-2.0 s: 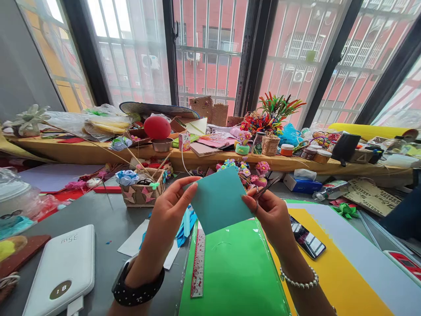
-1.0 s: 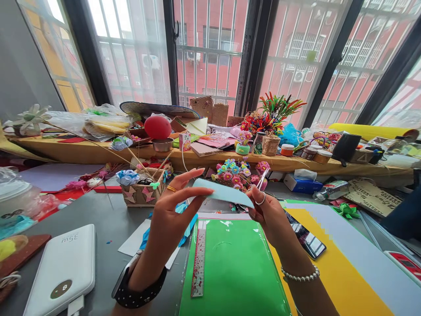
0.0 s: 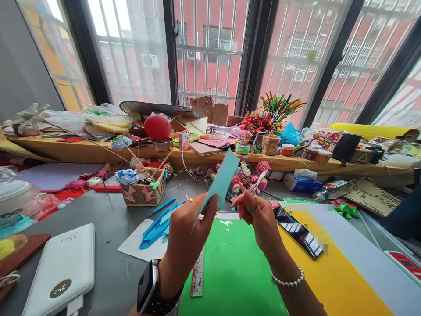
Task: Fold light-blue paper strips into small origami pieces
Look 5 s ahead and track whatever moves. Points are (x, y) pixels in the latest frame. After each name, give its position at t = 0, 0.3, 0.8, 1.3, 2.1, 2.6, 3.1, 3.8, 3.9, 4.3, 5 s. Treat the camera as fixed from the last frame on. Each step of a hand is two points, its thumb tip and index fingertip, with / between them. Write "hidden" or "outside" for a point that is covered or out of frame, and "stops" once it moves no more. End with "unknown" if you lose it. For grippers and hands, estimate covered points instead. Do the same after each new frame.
light-blue paper sheet: (221, 183) (217, 188) (209, 185) (205, 186) (200, 181) (199, 181) (199, 183) stops
small silver scissors: (255, 190) (229, 208) (224, 218) (225, 217) (227, 214) (228, 214) (230, 213) (231, 214) (231, 214) (232, 213) (232, 211)
left hand: (216, 201)/(218, 211) (213, 203)/(216, 207) (211, 202)/(211, 213) (211, 202)/(208, 221) (202, 203)/(208, 196) (211, 201)/(210, 195) unknown
right hand: (243, 193)/(233, 208) (225, 209)/(220, 229) (213, 225)/(222, 237) (213, 222)/(227, 236) (214, 218)/(232, 235) (219, 220)/(228, 239) (221, 221)/(231, 235) (221, 222)/(236, 236) (221, 220)/(236, 236) (222, 220)/(238, 235) (222, 216)/(238, 234)

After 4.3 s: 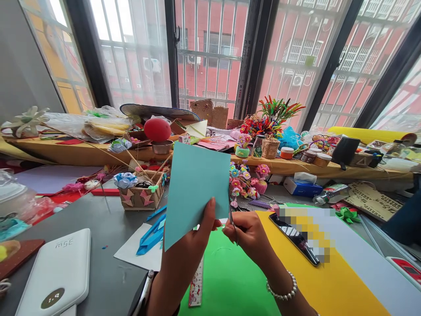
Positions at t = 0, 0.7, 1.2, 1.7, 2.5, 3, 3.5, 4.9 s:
light-blue paper sheet: (198, 189) (199, 190) (201, 191) (203, 191) (206, 192) (206, 193) hidden (211, 196)
small silver scissors: (232, 219) (232, 216) (233, 216) (233, 216) (237, 217) (236, 217) (237, 217) (240, 215)
right hand: (222, 226)/(239, 242) (222, 222)/(238, 241) (222, 221)/(238, 239) (223, 222)/(240, 239) (229, 224)/(243, 237) (226, 221)/(243, 236) (229, 221)/(243, 236) (232, 218)/(247, 235)

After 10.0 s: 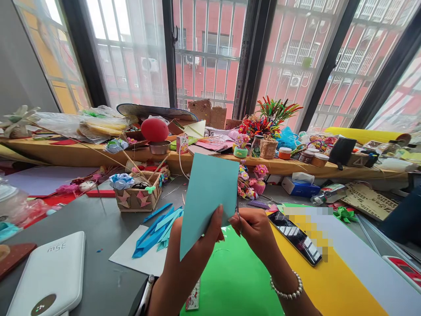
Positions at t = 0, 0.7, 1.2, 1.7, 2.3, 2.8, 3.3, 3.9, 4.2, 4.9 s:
light-blue paper sheet: (210, 197) (209, 197) (200, 189) (192, 183) (204, 189) (230, 195) (229, 190) (216, 198) (213, 204) (235, 233)
small silver scissors: (237, 212) (240, 217) (250, 215) (222, 239) (219, 249) stops
left hand: (225, 215)/(225, 241) (212, 225)/(220, 214) (212, 215)/(220, 227) (209, 204)/(202, 230) (220, 214)/(212, 244) (223, 215)/(222, 234) (216, 206)/(217, 218) (213, 199)/(215, 216) (213, 201)/(209, 221) (235, 227)/(233, 238)
right hand: (230, 215)/(243, 238) (233, 221)/(245, 238) (238, 206)/(239, 229) (230, 243)/(235, 251) (233, 208)/(224, 227) (247, 200)/(239, 196) (252, 199)/(247, 179) (223, 227)/(217, 198) (224, 236)/(214, 208) (236, 206)/(235, 214)

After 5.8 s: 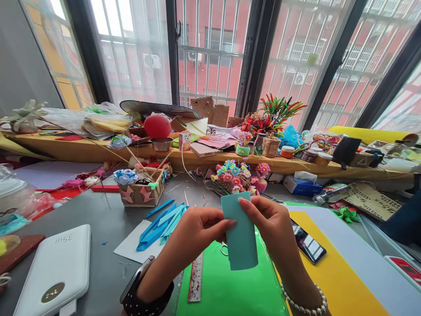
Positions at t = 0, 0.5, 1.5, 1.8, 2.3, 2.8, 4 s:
light-blue paper sheet: (239, 230) (238, 229) (234, 229) (236, 234) (233, 234) (234, 243) (238, 242)
left hand: (237, 223)/(231, 240) (235, 221)/(228, 240) (232, 221)/(225, 239) (232, 223)/(231, 240) (229, 215)/(228, 224) (225, 214)/(228, 218) (226, 214)/(229, 215)
right hand: (240, 202)/(242, 214) (239, 203)/(240, 215) (236, 209)/(237, 219) (239, 205)/(244, 215) (236, 209)/(240, 219) (236, 211)/(234, 211) (236, 210)/(234, 214)

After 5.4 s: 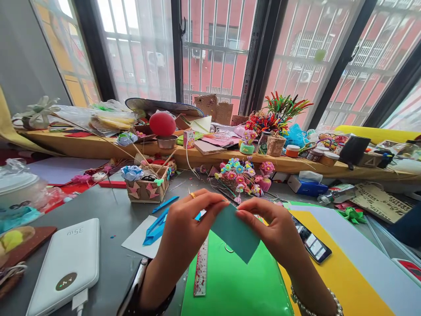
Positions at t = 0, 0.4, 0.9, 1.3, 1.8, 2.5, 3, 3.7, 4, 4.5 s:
light-blue paper sheet: (235, 231) (225, 215) (210, 203) (223, 207) (225, 196) (233, 197) (240, 192) (237, 203) (237, 204) (240, 217)
left hand: (224, 203)/(227, 206) (221, 201)/(223, 203) (200, 185)/(198, 186) (213, 190)/(212, 191) (233, 207)/(230, 213) (228, 201)/(227, 209) (237, 211)/(234, 221) (235, 206)/(237, 212) (233, 207)/(235, 207) (228, 205)/(232, 205)
right hand: (237, 212)/(235, 215) (240, 212)/(241, 216) (253, 201)/(254, 207) (244, 206)/(243, 211) (244, 202)/(244, 207) (240, 210)/(245, 218) (246, 201)/(251, 212) (247, 202)/(246, 207) (250, 201)/(247, 199) (246, 207)/(241, 208)

